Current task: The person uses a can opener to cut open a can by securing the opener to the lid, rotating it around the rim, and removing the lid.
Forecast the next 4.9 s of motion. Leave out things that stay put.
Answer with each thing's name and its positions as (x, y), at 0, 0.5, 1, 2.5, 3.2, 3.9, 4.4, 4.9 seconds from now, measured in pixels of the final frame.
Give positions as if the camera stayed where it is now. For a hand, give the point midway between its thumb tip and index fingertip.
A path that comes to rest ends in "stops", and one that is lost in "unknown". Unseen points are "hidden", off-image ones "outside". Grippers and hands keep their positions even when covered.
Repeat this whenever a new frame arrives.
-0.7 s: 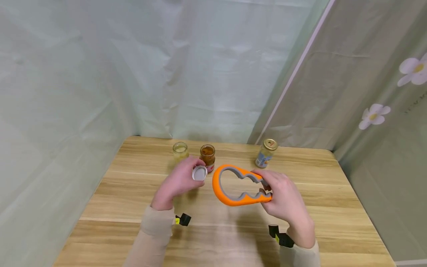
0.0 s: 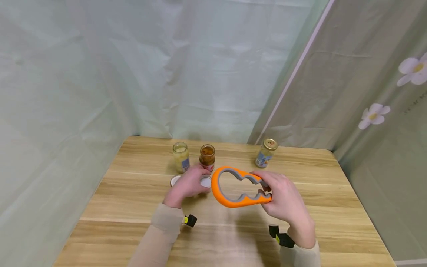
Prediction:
orange and grey jar opener: (242, 187) (242, 188) (243, 188) (251, 184) (264, 182) (274, 184) (279, 185) (279, 186)
left hand: (203, 184) (203, 186) (202, 186) (210, 182) (230, 167) (250, 151) (258, 150) (260, 157)
right hand: (249, 185) (249, 184) (250, 184) (258, 183) (272, 183) (282, 186) (287, 188) (288, 189)

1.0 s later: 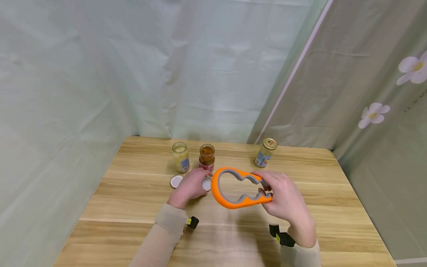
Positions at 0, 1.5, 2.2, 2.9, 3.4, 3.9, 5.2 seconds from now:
orange and grey jar opener: (242, 188) (250, 184) (264, 182) (273, 183) (278, 184) (279, 185) (263, 178)
glass jar with blue label: (266, 154) (266, 154) (266, 154) (266, 154) (266, 151) (264, 154) (225, 179)
gold metal lid: (270, 143) (270, 143) (270, 143) (270, 143) (270, 143) (267, 147) (228, 170)
left hand: (202, 186) (209, 182) (230, 166) (249, 151) (258, 150) (260, 157) (222, 178)
right hand: (250, 184) (258, 182) (272, 183) (282, 186) (287, 187) (287, 189) (269, 183)

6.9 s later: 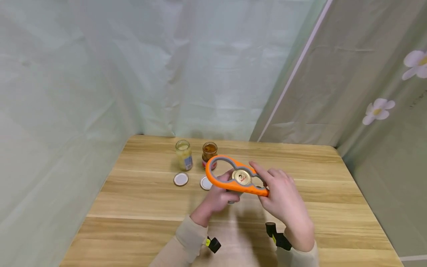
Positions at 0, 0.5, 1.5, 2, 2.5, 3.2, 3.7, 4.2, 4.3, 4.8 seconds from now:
orange and grey jar opener: (238, 177) (237, 178) (242, 186) (242, 186) (242, 186) (246, 184) stops
glass jar with blue label: (236, 188) (236, 189) (239, 196) (239, 196) (239, 197) (240, 195) (237, 191) (235, 185) (235, 180) (236, 167)
gold metal lid: (242, 177) (242, 179) (246, 186) (246, 187) (247, 187) (251, 185) stops
left hand: (234, 186) (237, 188) (243, 199) (244, 199) (243, 198) (240, 197) (241, 192) (239, 185) (238, 181) (245, 172)
right hand: (250, 177) (249, 179) (252, 183) (253, 183) (254, 182) (259, 180) stops

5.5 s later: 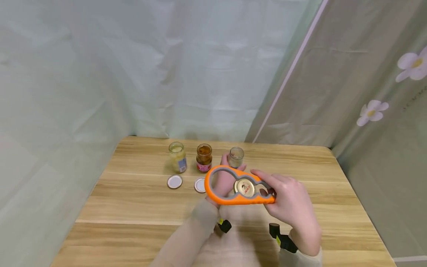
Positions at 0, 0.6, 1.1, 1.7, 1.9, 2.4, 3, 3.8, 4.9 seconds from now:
left hand: (240, 167) (221, 152) unknown
right hand: (253, 183) (253, 184) (257, 183) (258, 183) (258, 184) (260, 188) (260, 188) (257, 188) (255, 189)

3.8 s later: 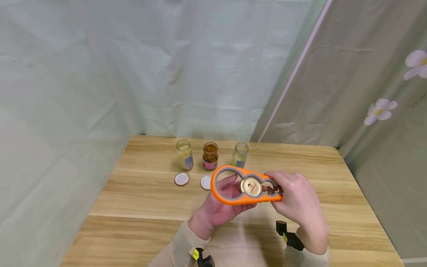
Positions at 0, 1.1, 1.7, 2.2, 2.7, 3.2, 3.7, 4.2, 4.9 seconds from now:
gold metal lid: (251, 187) (249, 188) (252, 189) (252, 189) (250, 186) (244, 187) (239, 185) stops
left hand: (239, 178) (242, 182) (246, 184) (249, 185) (246, 188) (244, 187) (236, 186) stops

